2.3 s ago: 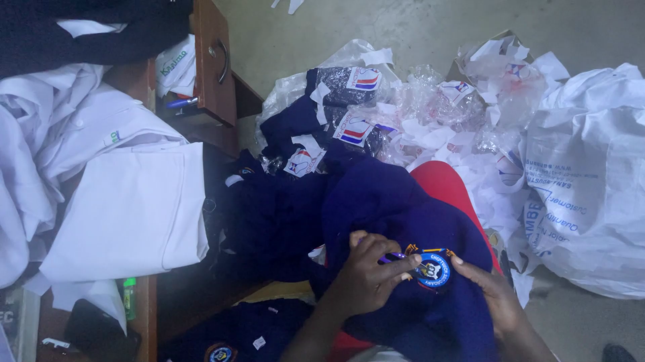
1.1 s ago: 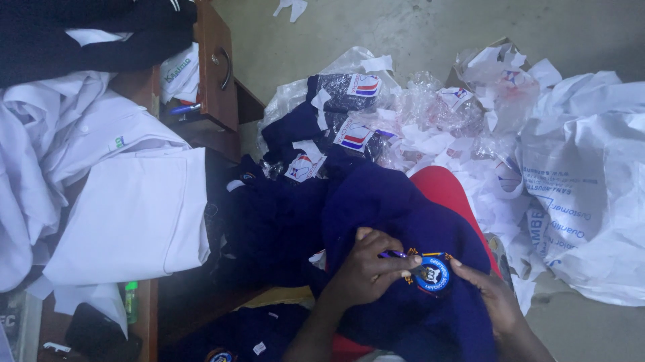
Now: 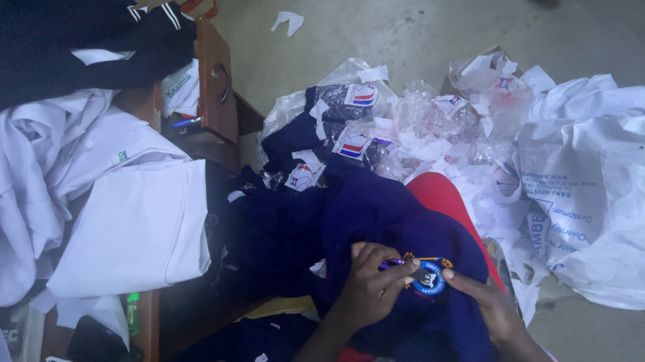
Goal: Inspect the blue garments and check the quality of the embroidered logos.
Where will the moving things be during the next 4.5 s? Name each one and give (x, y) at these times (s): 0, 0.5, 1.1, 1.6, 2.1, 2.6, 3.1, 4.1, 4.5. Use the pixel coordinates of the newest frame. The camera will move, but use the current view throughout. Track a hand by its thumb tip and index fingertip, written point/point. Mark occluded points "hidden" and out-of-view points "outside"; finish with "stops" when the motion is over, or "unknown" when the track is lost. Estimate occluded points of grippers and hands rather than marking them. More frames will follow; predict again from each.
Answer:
purple thread snips: (402, 266) (408, 270) (403, 270) (398, 279) (414, 304) (411, 299) (413, 300) (407, 293) (409, 298)
left hand: (407, 274)/(418, 264) (419, 283)/(426, 268) (415, 274)/(419, 266) (391, 272)/(403, 269) (431, 296)/(441, 273) (426, 293)/(434, 279) (413, 303)/(411, 270) (405, 301)/(409, 276) (413, 304)/(411, 277)
right hand: (445, 273)/(428, 263) (439, 273)/(425, 261) (441, 269)/(437, 241) (471, 304)/(459, 260) (478, 236)/(456, 233) (447, 271)/(455, 245) (443, 265)/(437, 243) (442, 262)/(440, 237) (440, 265)/(438, 242)

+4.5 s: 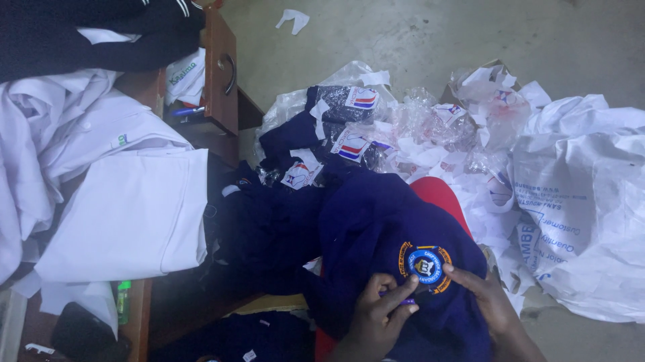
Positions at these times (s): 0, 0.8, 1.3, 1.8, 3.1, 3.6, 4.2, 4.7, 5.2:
navy sweater with embroidered logo: (401, 258) (401, 258) (402, 259) (403, 261) (398, 263) (393, 260) (389, 274) (397, 276) (400, 257)
purple thread snips: (411, 299) (399, 293) (405, 299) (405, 300) (399, 295) (395, 293) (377, 274) (362, 259) (364, 294)
left hand: (415, 305)/(414, 278) (409, 296)/(409, 282) (409, 313)/(406, 290) (408, 311)/(408, 288) (398, 303)/(393, 283) (396, 301)/(392, 286) (410, 298)/(420, 284) (362, 252)/(355, 227) (400, 310)/(425, 297)
right hand: (443, 267)/(441, 245) (439, 274)/(440, 243) (452, 260)/(452, 247) (454, 261)/(445, 242) (453, 269)/(421, 269) (452, 266)/(429, 269) (439, 302)/(423, 289) (450, 327)/(440, 320) (462, 253)/(435, 258)

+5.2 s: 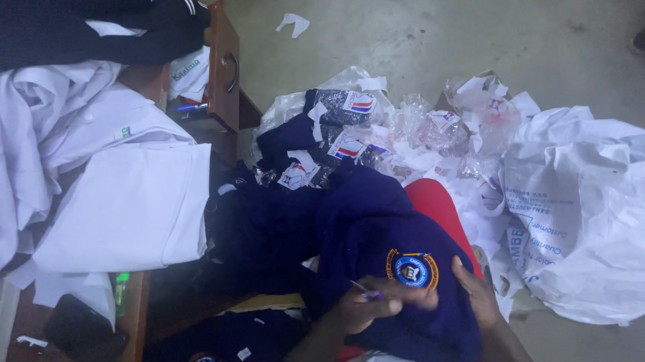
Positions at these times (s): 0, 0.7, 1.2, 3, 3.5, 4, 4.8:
navy sweater with embroidered logo: (397, 261) (407, 331) (388, 276) hidden (470, 251) (480, 254) (480, 254)
navy sweater with embroidered logo: hidden hidden hidden (286, 243) (332, 239) (369, 262) (378, 278)
purple thread snips: (365, 292) outside (330, 250) (283, 252) (255, 218) (288, 255) (331, 304)
left hand: (399, 307)/(423, 295) outside/(322, 361) (341, 243)/(350, 241) (300, 238)/(310, 248) (273, 217)/(281, 196) outside/(417, 357) (330, 312)/(309, 286)
right hand: (456, 258)/(430, 264) (522, 317)/(508, 296) (461, 251)/(464, 225) unknown

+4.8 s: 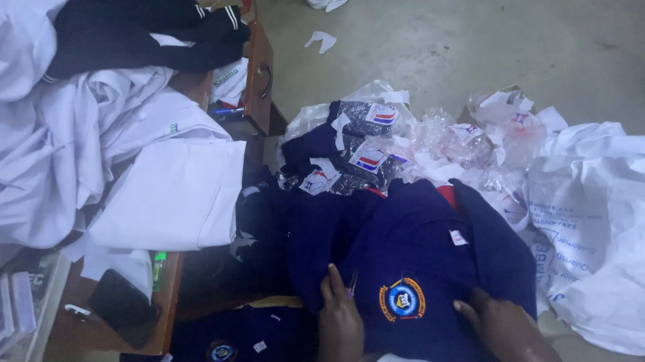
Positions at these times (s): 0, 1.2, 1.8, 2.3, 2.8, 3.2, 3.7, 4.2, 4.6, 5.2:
navy sweater with embroidered logo: (398, 266) (396, 258) (396, 254) stops
purple thread snips: (352, 286) (415, 294) (420, 291) (418, 288) (419, 290) (419, 289) (417, 292) (417, 285) (423, 286) (430, 296)
left hand: (349, 293)/(331, 267) (418, 305)/(418, 284) (414, 296)/(420, 276) (414, 295)/(421, 276) (417, 295)/(421, 276) (416, 296)/(421, 276) (420, 297)/(424, 278) (414, 292)/(415, 274) (416, 289)/(421, 274) (430, 291)/(440, 292)
right hand: (456, 305)/(474, 310) (459, 283)/(446, 273) (458, 289)/(443, 277) (459, 288)/(445, 279) (457, 288)/(442, 279) (455, 288)/(442, 279) (456, 284)/(440, 279) (454, 285)/(439, 279) (456, 287)/(443, 281) (453, 281)/(442, 276)

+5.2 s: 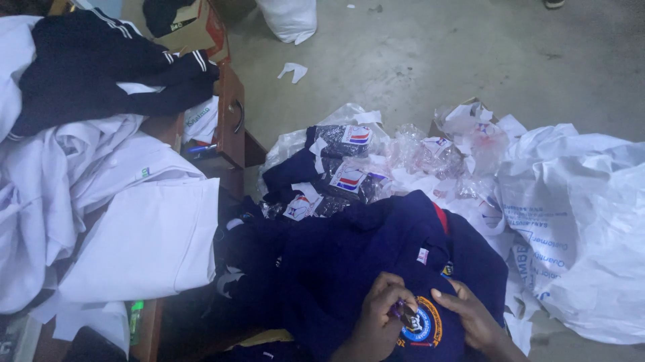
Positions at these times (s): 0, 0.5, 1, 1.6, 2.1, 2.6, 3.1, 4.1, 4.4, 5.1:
purple thread snips: (405, 313) (357, 280) (393, 303) (395, 316) (401, 317) (402, 317) (397, 318) (395, 316) (401, 318) (414, 333)
left hand: (405, 308)/(413, 307) (374, 289)/(363, 259) (394, 311)/(391, 289) (397, 320)/(399, 295) (401, 323)/(404, 297) (404, 322)/(405, 298) (396, 318)/(397, 297) (397, 321)/(400, 296) (402, 327)/(403, 302) (416, 339)/(418, 316)
right hand: (431, 292)/(421, 289) (428, 296)/(417, 289) (428, 295)/(414, 290) (427, 294)/(419, 290) (427, 294)/(416, 287) (426, 295)/(416, 291) (425, 298)/(418, 295) (429, 295)/(415, 287) (428, 283)/(417, 277) (429, 281)/(415, 276)

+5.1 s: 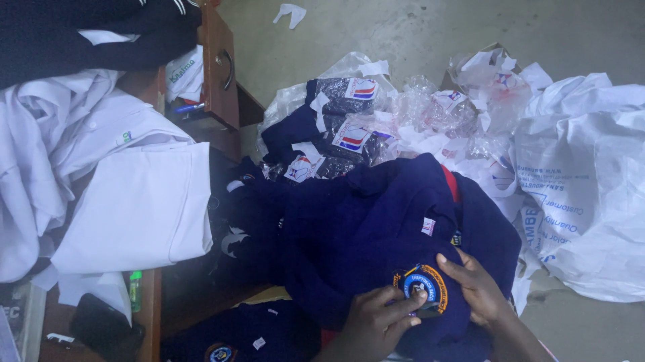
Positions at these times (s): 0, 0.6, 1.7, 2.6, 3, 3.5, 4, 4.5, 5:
purple thread snips: (419, 313) (409, 295) (405, 292) (408, 292) (409, 296) (421, 293) stops
left hand: (420, 318)/(424, 296) (409, 301)/(413, 277) (405, 294)/(407, 274) (407, 296)/(409, 274) (414, 301)/(416, 275) (423, 297)/(425, 274) (420, 299)/(423, 278) (424, 300)/(425, 278) (418, 294)/(428, 281)
right hand: (436, 256)/(421, 249) (432, 267)/(422, 252) (433, 274)/(424, 255) (434, 274)/(429, 255) (441, 269)/(426, 257) (439, 262)/(436, 247) stops

